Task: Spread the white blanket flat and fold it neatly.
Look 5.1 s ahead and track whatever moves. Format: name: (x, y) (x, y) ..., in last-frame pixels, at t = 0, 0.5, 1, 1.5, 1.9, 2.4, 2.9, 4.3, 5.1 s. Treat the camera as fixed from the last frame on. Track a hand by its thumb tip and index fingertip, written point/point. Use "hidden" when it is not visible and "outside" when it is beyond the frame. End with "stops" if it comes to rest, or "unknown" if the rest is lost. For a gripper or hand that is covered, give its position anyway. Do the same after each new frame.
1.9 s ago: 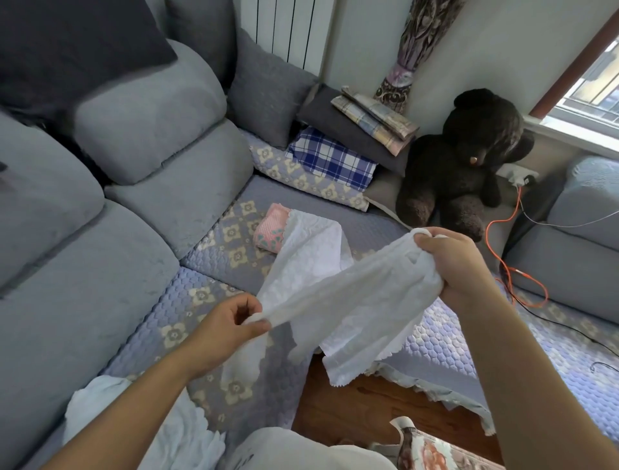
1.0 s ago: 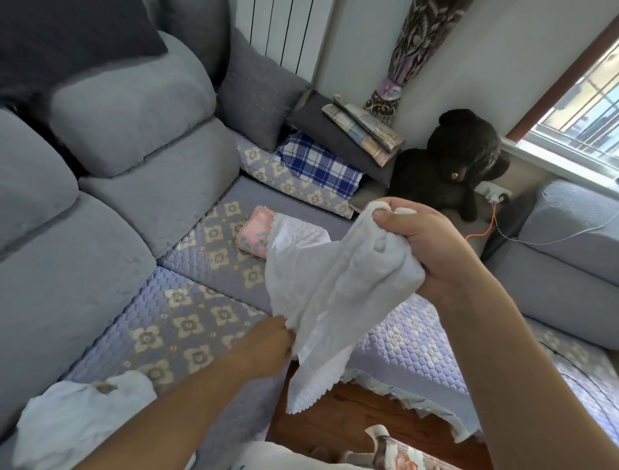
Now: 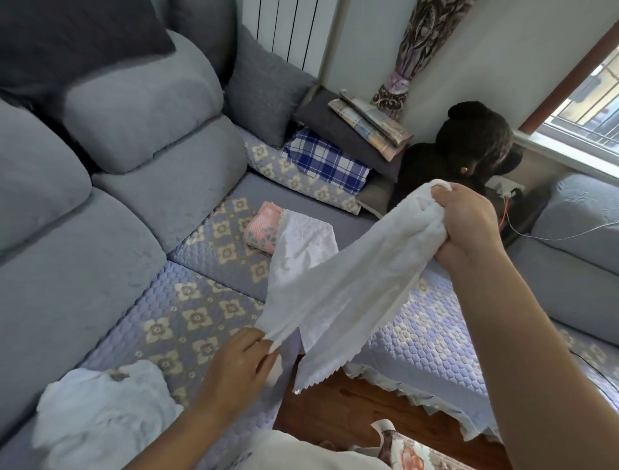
white embossed floral blanket: (346, 286) (351, 280) (370, 257) (424, 211) (432, 210) (442, 212) (438, 221) (430, 232) (432, 236)
left hand: (275, 346)/(271, 349) (245, 290)/(257, 285) (343, 196)/(345, 193) (377, 189)/(370, 206) (391, 217)/(386, 231) (389, 205)/(367, 239) (390, 185)/(396, 191) (382, 202)/(379, 201) (365, 196)/(366, 189)
right hand: (434, 187)/(431, 186) (457, 181)/(452, 188) (368, 179)/(365, 191) (416, 129)/(420, 136) (422, 130)/(421, 137) (434, 134)/(436, 142) (427, 182)/(430, 183) (429, 192)/(431, 191) (434, 204)/(431, 200)

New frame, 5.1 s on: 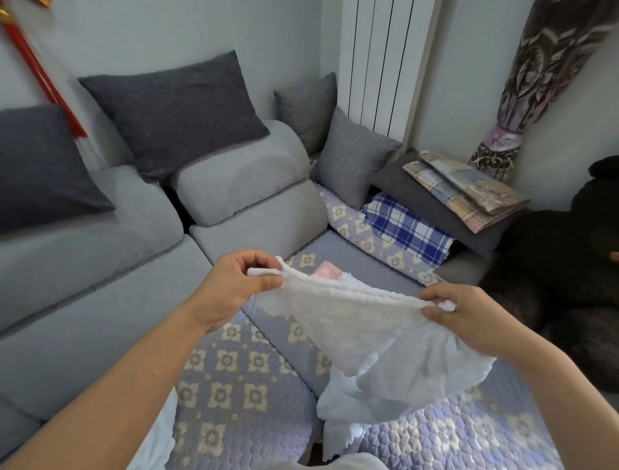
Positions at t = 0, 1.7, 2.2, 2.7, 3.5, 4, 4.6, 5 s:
white embossed floral blanket: (382, 354) (319, 382) (268, 425) (232, 422) (192, 438) (195, 431) (153, 448) (160, 410)
left hand: (282, 283)/(280, 275) (191, 350)/(202, 347) (99, 406)/(107, 397) (100, 363)/(107, 360) (115, 356)/(125, 352) (117, 355)/(126, 357) (123, 434)/(126, 429) (113, 442)/(119, 454)
right hand: (420, 308)/(411, 301) (369, 434)/(361, 420) outside unknown

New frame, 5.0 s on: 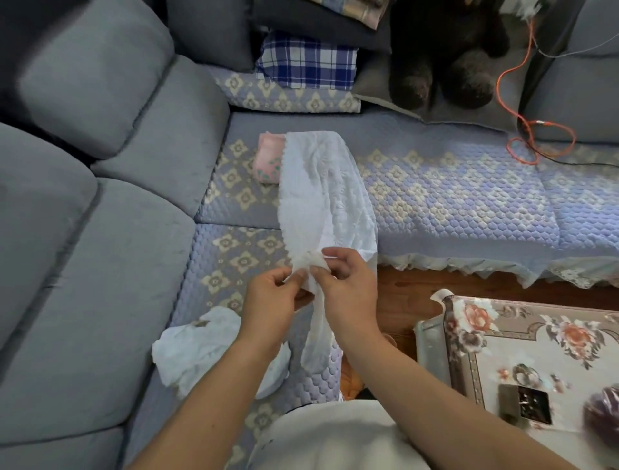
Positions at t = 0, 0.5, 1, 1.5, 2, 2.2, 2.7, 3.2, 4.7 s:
white embossed floral blanket: (324, 218) (327, 215) (327, 212) (330, 211) (356, 231) (392, 230) (458, 132) (409, 106) (341, 256)
left hand: (301, 269)/(313, 271) (292, 265)/(309, 277) (292, 264)/(307, 275) (296, 268)/(310, 280) (343, 191)/(345, 197) (396, 139)/(398, 146) outside outside (204, 181)/(202, 185)
right hand: (313, 267)/(322, 251) (303, 279)/(299, 271) (296, 272)/(305, 258) (307, 273)/(302, 268) (376, 275)/(369, 256) (340, 331)/(358, 297) (460, 197)/(469, 198) (606, 81)/(604, 72) (511, 216)/(505, 217)

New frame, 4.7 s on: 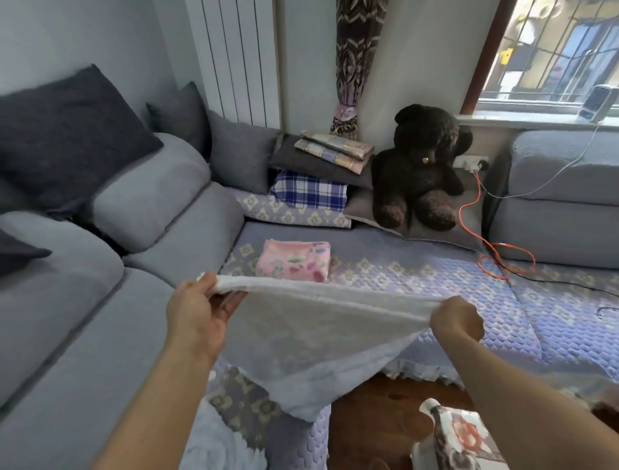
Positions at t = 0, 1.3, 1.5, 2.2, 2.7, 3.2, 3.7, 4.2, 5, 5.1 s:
white embossed floral blanket: (309, 339) (296, 353) (298, 354) (297, 383) (302, 386) (297, 376) (301, 366) (299, 363) (292, 153) (291, 153)
left hand: (215, 274)/(213, 277) (178, 311)/(181, 312) (180, 310)/(181, 313) (210, 389)/(211, 390) (202, 412)/(202, 412) (197, 372)/(198, 370) (195, 357)/(197, 360) (193, 354)/(194, 359) outside outside
right hand: (451, 317)/(448, 318) (425, 317)/(423, 313) (427, 318)/(435, 328) (442, 344)/(440, 344) (444, 353)/(445, 359) (439, 344)/(435, 341) (448, 334)/(439, 321) (450, 308)/(449, 309) outside outside

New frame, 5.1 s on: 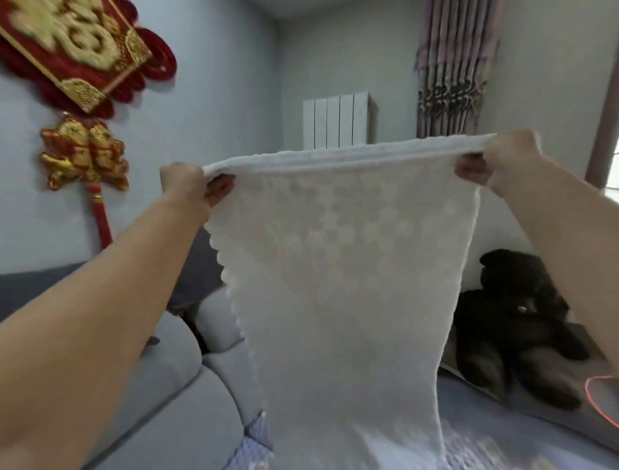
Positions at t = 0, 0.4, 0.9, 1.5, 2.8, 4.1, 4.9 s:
white embossed floral blanket: (343, 305) (350, 313) (369, 366) (347, 342) (451, 349) outside (455, 417)
left hand: (194, 177)/(206, 167) (215, 185)/(225, 170) (196, 228)/(203, 211) (211, 240)/(220, 232) (455, 412)/(458, 406) outside (359, 426)/(359, 428)
right hand: (505, 148)/(484, 141) (492, 172)/(477, 165) (482, 194)/(472, 183) (423, 205)/(410, 205) (504, 302)/(502, 301) outside (452, 427)/(447, 423)

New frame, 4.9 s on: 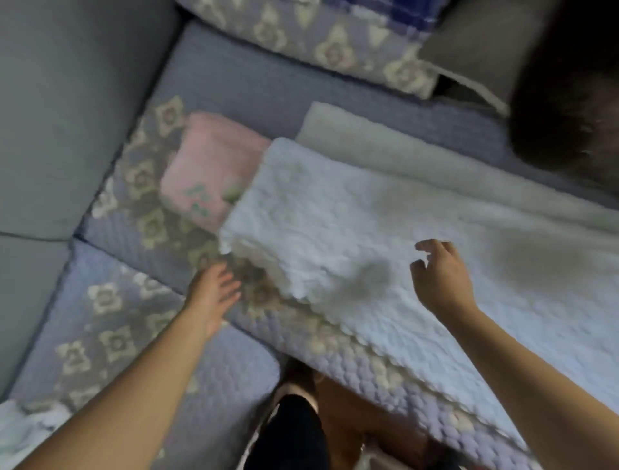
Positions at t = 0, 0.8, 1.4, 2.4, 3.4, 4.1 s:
white embossed floral blanket: (435, 242) (385, 234) (397, 262) (385, 255) (408, 244) (429, 247)
left hand: (226, 269)/(231, 267) (210, 244)/(210, 248) (218, 263)/(225, 253) (195, 255)/(208, 262) (209, 262)/(216, 254) (180, 282)/(184, 268)
right hand: (419, 264)/(415, 247) (229, 244)/(229, 227) (238, 261)/(233, 259) (212, 277)/(206, 273) (323, 98)/(320, 105) outside

